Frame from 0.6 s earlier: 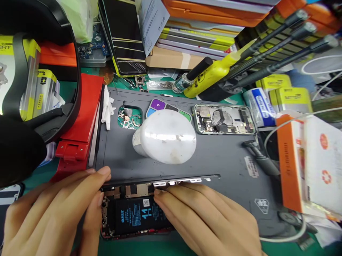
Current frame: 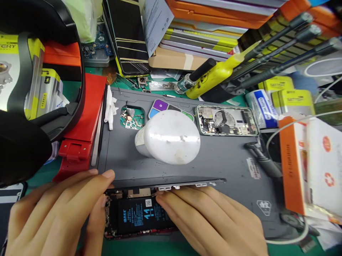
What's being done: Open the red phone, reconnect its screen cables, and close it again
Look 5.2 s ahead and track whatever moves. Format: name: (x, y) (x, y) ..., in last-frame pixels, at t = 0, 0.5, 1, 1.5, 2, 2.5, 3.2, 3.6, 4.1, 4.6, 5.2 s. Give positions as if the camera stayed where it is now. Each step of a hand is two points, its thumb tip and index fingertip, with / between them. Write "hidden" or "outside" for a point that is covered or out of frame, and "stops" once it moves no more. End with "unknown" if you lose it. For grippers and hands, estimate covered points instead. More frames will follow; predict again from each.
black screen panel of the red phone: (163, 184) (162, 184) (162, 182) (160, 175) (165, 182) (164, 186) (165, 186) (167, 186) (163, 176) (161, 175) (159, 173)
left hand: (93, 194)/(105, 174) (93, 196)/(108, 175) (93, 195)/(105, 173) (91, 191)/(105, 159) (96, 197)/(112, 178) (93, 201)/(111, 182) (93, 198)/(110, 181) (93, 202)/(108, 184) (99, 192)/(108, 165) unknown
right hand: (177, 201)/(160, 196) (178, 206)/(159, 196) (176, 216)/(159, 198) (173, 213)/(157, 198) (179, 220)/(158, 201) (170, 214)/(160, 199) (174, 211)/(160, 198) (173, 201)/(161, 194) (172, 202)/(162, 194) (176, 211)/(159, 197) (179, 216)/(159, 194)

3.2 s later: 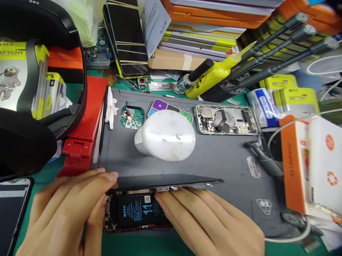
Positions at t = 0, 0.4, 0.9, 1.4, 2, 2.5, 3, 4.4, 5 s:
black screen panel of the red phone: (163, 183) (164, 183) (161, 174) (159, 172) (157, 171) (153, 168) stops
left hand: (95, 193)/(110, 177) (95, 196)/(108, 180) (101, 187)/(109, 163) unknown
right hand: (172, 207)/(159, 194) (171, 198)/(160, 191) (171, 198)/(161, 191) (174, 207)/(158, 194) (177, 211)/(157, 190) (186, 217)/(175, 208) (186, 226)/(172, 212) (179, 206)/(166, 197) (171, 194)/(165, 197)

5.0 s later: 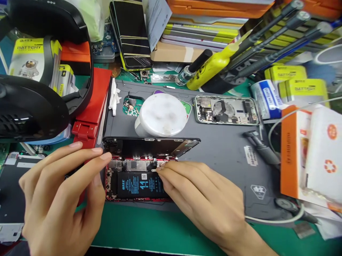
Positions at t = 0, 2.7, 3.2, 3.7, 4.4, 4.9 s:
right hand: (165, 172)/(160, 173) (168, 171)/(165, 171) (171, 179)/(162, 173) (168, 177)/(163, 174) (164, 178)/(156, 172) (164, 179)/(157, 173)

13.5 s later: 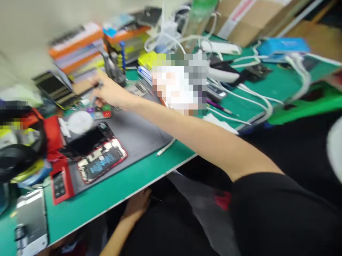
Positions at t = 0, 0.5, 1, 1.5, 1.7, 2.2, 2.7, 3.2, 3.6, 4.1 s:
gray precision screwdriver: hidden hidden (142, 148) (135, 143) (132, 142) (125, 138) (125, 138) hidden hidden hidden
gray precision screwdriver: (93, 87) (92, 98) (91, 100) (91, 99) (90, 101) (92, 102) (105, 84) (81, 166) (86, 167) (89, 169)
right hand: (95, 92)/(93, 90) (91, 101)/(85, 94) (93, 102)/(84, 94) (81, 101)/(82, 100) (80, 102)/(80, 101) (82, 101)/(82, 101) (96, 75)/(100, 64) (82, 162)/(79, 145) (88, 162)/(83, 145) (90, 166)/(87, 148)

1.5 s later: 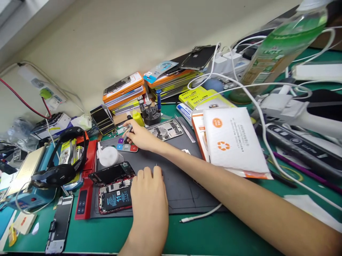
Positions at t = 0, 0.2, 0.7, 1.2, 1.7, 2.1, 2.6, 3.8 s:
gray precision screwdriver: (159, 188) (157, 184) (151, 176) (151, 176) hidden hidden hidden hidden
gray precision screwdriver: (127, 131) (126, 132) (128, 133) (135, 136) (102, 199) (105, 201) (107, 204) (109, 203)
left hand: (154, 177)/(158, 178) (153, 172)/(156, 173) (162, 191)/(168, 190) (91, 218)/(100, 218) (109, 221)/(110, 210) (108, 223)/(108, 214) (107, 229)/(101, 212) (107, 231)/(106, 218)
right hand: (119, 133)/(121, 130) (117, 134)/(119, 131) (120, 132)/(121, 131) (127, 133)/(135, 118) (103, 196)/(105, 179) (108, 197)/(108, 181) (108, 203)/(110, 185) (109, 196)/(113, 180)

